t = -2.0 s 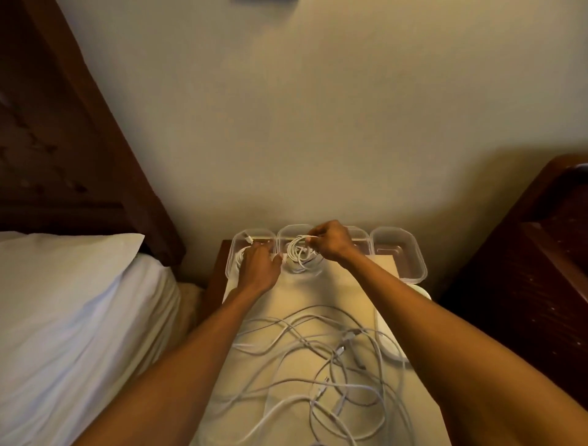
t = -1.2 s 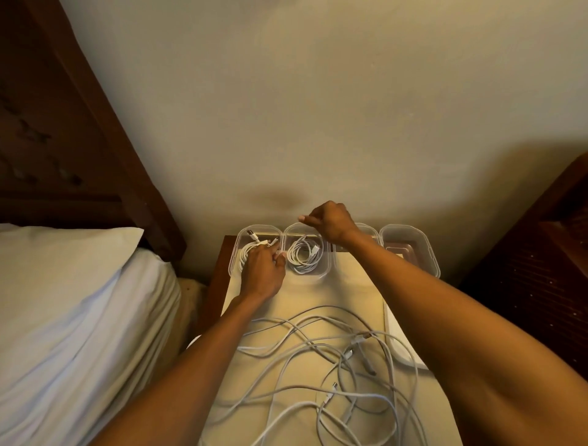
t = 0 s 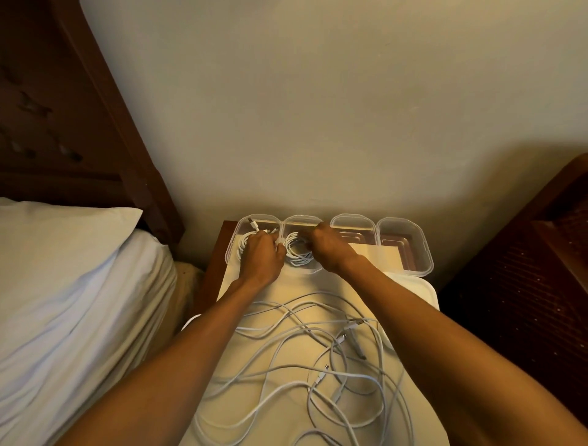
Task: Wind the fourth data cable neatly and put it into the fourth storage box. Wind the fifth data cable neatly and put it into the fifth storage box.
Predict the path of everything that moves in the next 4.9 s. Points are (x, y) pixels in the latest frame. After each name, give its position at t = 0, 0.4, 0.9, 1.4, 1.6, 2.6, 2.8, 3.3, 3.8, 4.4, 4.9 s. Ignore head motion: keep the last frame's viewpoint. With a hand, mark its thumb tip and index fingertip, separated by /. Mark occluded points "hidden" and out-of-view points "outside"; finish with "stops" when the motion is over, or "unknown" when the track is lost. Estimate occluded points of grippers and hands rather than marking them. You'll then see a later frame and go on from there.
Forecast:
white data cable: (305, 338) (305, 338) (305, 338) (305, 338) (299, 327) (345, 77) (353, 90) outside outside outside outside
left hand: (280, 242)/(278, 248) (281, 239)/(281, 237) (280, 235)/(275, 240) (284, 252)/(289, 253) (290, 329)/(297, 330) outside/(293, 11) (292, 49)/(287, 70) outside (390, 45)/outside outside outside
right hand: (309, 245)/(295, 232) (307, 248)/(295, 240) (301, 241)/(297, 228) (298, 247)/(298, 247) (308, 307)/(319, 325) (408, 226)/(396, 281) (436, 183)/(419, 228) (490, 52)/(465, 161) outside outside unknown

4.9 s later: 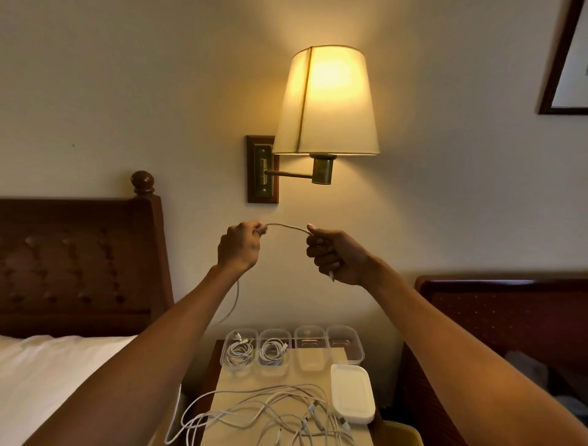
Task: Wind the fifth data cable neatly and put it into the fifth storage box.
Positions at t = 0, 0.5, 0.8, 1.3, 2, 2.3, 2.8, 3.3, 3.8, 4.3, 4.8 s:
white data cable: (283, 226) (304, 279) (306, 266) (294, 257) (300, 269) (310, 274) (295, 266) (302, 252) (311, 252) (303, 246) (311, 222)
left hand: (260, 225)/(264, 231) (311, 281)/(318, 287) (303, 264)/(306, 268) (286, 235)/(284, 232) (291, 286)/(299, 290) (299, 280)/(302, 285) (283, 235)/(284, 233) (283, 269)/(292, 270) (290, 266)/(295, 270) (291, 235)/(288, 233) (274, 217)/(283, 225)
right hand: (309, 228)/(321, 242) (318, 243)/(308, 246) (307, 250)/(296, 260) (293, 247)/(282, 275) (299, 224)/(284, 230) (303, 241)/(296, 250) (294, 248)/(271, 285) (298, 224)/(277, 232) (306, 219)/(300, 234) (296, 227)/(283, 262) (314, 194)/(290, 211)

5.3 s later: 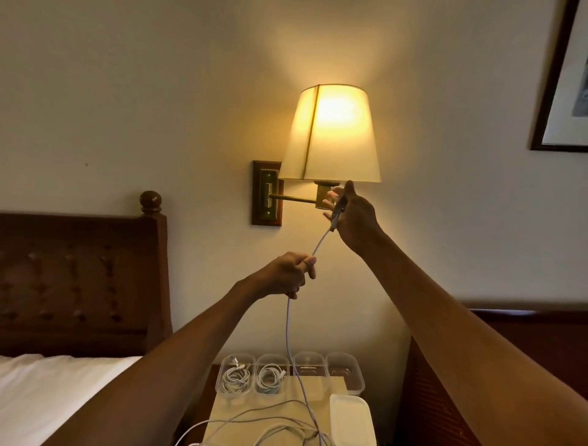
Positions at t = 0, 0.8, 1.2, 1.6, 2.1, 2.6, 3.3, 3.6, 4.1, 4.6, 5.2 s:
white data cable: (335, 216) (319, 260) (341, 282) (351, 246) (342, 251) (339, 266) (332, 274) (340, 251) (352, 238) (360, 245) (330, 297)
white data cable: hidden hidden hidden hidden hidden hidden (292, 403) (292, 390) (296, 385) (308, 375) (285, 373)
left hand: (314, 256)/(313, 277) (309, 250)/(306, 248) (307, 254)/(306, 256) (321, 260)/(329, 272) (332, 277)/(337, 281) (326, 269)/(326, 270) (305, 253)/(313, 260) (306, 265)/(305, 280) (311, 272)/(311, 286) (311, 289)/(307, 305) (313, 292)/(316, 305)
right hand: (345, 185)/(330, 192) (317, 245)/(311, 273) (328, 260)/(322, 291) (360, 220)/(339, 223) (342, 227)/(334, 237) (337, 241)/(329, 256) (333, 245)/(341, 268) (346, 228)/(347, 241) (358, 215)/(341, 226) (369, 218)/(345, 227) (328, 282)/(328, 301)

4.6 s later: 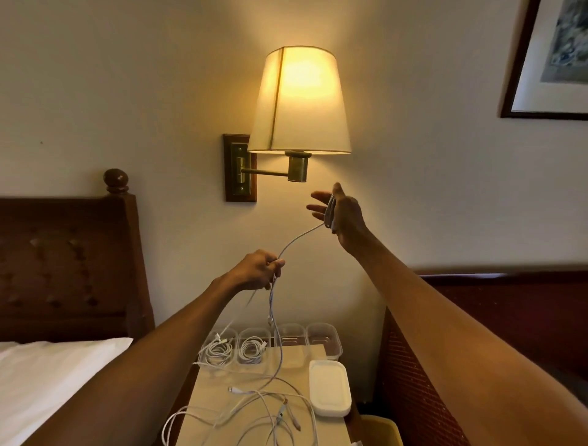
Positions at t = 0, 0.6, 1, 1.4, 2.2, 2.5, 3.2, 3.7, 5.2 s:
white data cable: (329, 214) (301, 267) (291, 263) (301, 230) (310, 269) (307, 262) (307, 248) (310, 250) (321, 255)
white data cable: (277, 340) (253, 338) (249, 334) (260, 348) (254, 381) stops
left hand: (283, 260)/(279, 276) (283, 263)/(287, 275) (279, 265)/(277, 271) (268, 286)/(267, 298) (283, 246)/(282, 256) (269, 245)/(271, 249) (288, 243)/(297, 249) (289, 249)/(297, 254) (265, 261)/(274, 263)
right hand: (336, 187)/(314, 197) (299, 253)/(300, 271) (280, 245)/(293, 264) (305, 219)/(306, 233) (309, 237)/(318, 262) (309, 225)/(319, 253) (311, 216)/(319, 243) (315, 218)/(324, 246) (334, 223)/(328, 248)

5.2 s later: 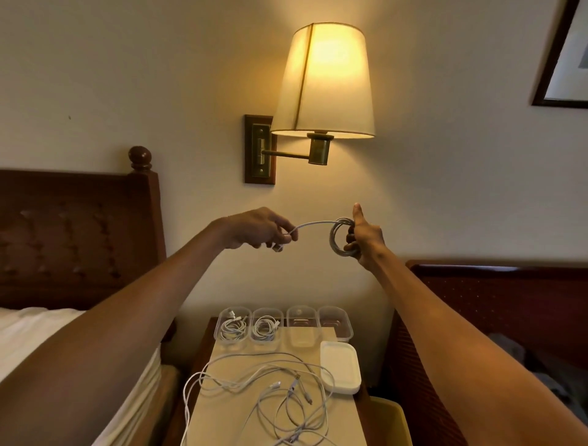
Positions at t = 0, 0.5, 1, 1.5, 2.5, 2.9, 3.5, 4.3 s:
white data cable: (342, 236) (316, 226) (317, 225) (313, 224) (291, 223) (296, 230) (299, 236) (310, 314)
left hand: (287, 238)/(296, 241) (297, 228)/(302, 224) (301, 226)/(314, 231) (320, 233)/(319, 244) (290, 240)/(288, 235) (293, 235)/(288, 234) (291, 234)/(290, 242) (283, 320)/(280, 321)
right hand: (356, 205)/(348, 230) (335, 202)/(318, 219) (337, 199)/(323, 217) (333, 197)/(322, 224) (306, 204)/(295, 221) (309, 214)/(299, 226) (306, 246)/(300, 241) (318, 316)/(317, 317)

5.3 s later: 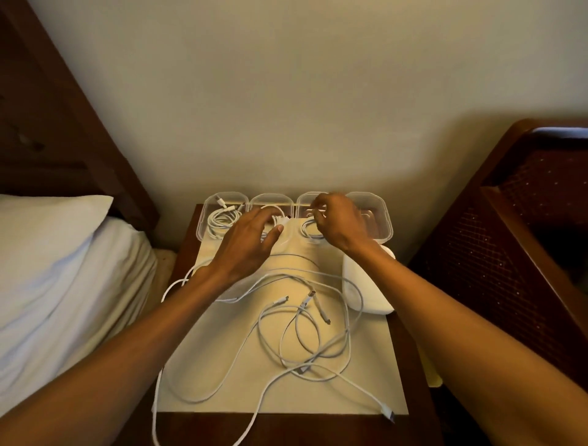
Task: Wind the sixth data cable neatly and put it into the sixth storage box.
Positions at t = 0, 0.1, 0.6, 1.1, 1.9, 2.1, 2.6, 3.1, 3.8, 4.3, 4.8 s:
white data cable: (289, 256) (289, 256) (311, 253) (283, 68) hidden hidden hidden outside (360, 45) (289, 21) outside
left hand: (280, 225)/(281, 214) (283, 242)/(284, 237) (293, 255)/(294, 254) (238, 79)/(228, 17) unknown
right hand: (317, 208)/(314, 204) (314, 227)/(312, 224) (328, 262)/(327, 257) (335, 39)/(333, 111) unknown

